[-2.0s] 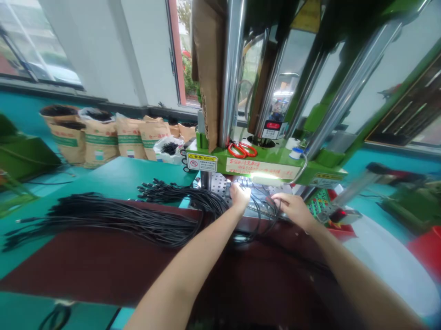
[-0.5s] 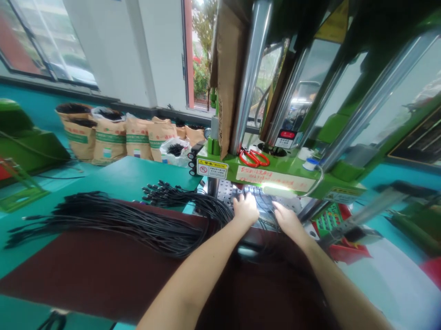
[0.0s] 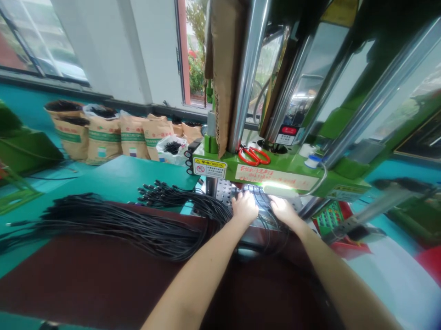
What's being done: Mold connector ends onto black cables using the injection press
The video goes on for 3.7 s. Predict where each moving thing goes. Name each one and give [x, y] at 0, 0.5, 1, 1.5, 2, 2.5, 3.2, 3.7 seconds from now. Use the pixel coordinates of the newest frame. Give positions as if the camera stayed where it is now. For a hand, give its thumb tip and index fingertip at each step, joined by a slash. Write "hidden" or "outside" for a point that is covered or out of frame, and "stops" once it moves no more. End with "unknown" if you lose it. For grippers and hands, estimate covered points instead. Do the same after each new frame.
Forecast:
bunch of black cables: [269, 225] [268, 222] [266, 222] [265, 222] [264, 216] [264, 216] [262, 220] [265, 225]
left hand: [255, 204]/[253, 200] [255, 204]/[254, 199] [257, 202]/[251, 188] [252, 200]/[249, 190] [246, 197]/[245, 193] unknown
right hand: [273, 201]/[268, 196] [274, 200]/[268, 197] [267, 197]/[264, 195] [264, 197]/[263, 196] [273, 198]/[271, 196] [272, 195]/[270, 196] [266, 194]/[263, 193] [260, 194]/[258, 196]

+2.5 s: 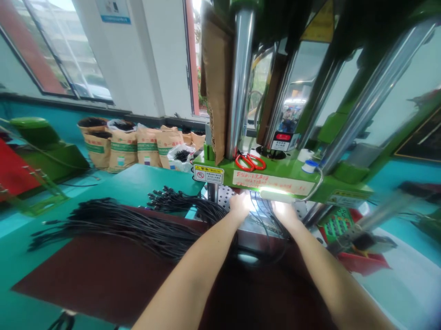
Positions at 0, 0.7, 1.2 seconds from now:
bunch of black cables: [267, 223] [264, 226] [267, 232]
right hand: [274, 201]/[273, 202] [268, 200]/[265, 199] [262, 200]/[260, 202]

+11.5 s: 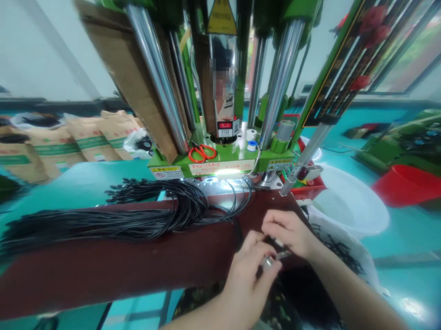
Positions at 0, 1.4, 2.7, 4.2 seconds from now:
bunch of black cables: [265, 268] hidden [268, 255] [265, 259]
metal connector jig bar: [281, 254] hidden [279, 209] [276, 214]
right hand: [262, 223]/[269, 232] [281, 210]/[266, 201] [293, 218]/[282, 215] [287, 227]/[280, 217]

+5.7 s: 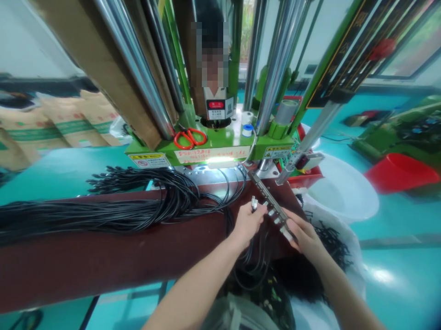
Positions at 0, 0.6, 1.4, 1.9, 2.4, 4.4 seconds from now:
bunch of black cables: [228, 191] [228, 191] [228, 191] [228, 191] [228, 191] [225, 173]
bunch of black cables: [255, 249] [255, 249] [255, 244] [255, 244] [256, 244] [245, 226]
metal connector jig bar: [274, 206] [271, 204] [269, 203] [266, 208] [265, 211] [242, 206]
left hand: [266, 203]/[263, 211] [266, 204]/[263, 213] [243, 193]/[245, 201] [260, 203]/[252, 211] [245, 196]/[246, 208] [222, 164]/[222, 166]
right hand: [287, 218]/[278, 209] [286, 219]/[278, 210] [286, 220]/[278, 210] [286, 222]/[276, 213] [284, 223]/[274, 213] [270, 207]/[266, 209]

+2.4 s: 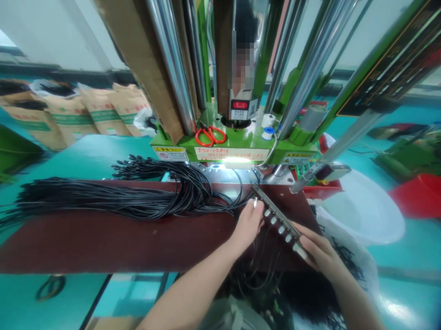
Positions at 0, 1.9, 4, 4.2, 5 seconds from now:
bunch of black cables: [238, 191] [238, 174] [244, 172] [247, 172] [249, 178]
bunch of black cables: [267, 252] [260, 230] [264, 227] stops
metal connector jig bar: [282, 220] [262, 210] stops
left hand: [260, 200]/[259, 213] [238, 165]/[237, 166] [248, 163]/[254, 161] [248, 162]/[253, 160] [253, 160]/[256, 161]
right hand: [299, 235]/[287, 223] [284, 216]/[279, 217] [260, 157]/[260, 159] unknown

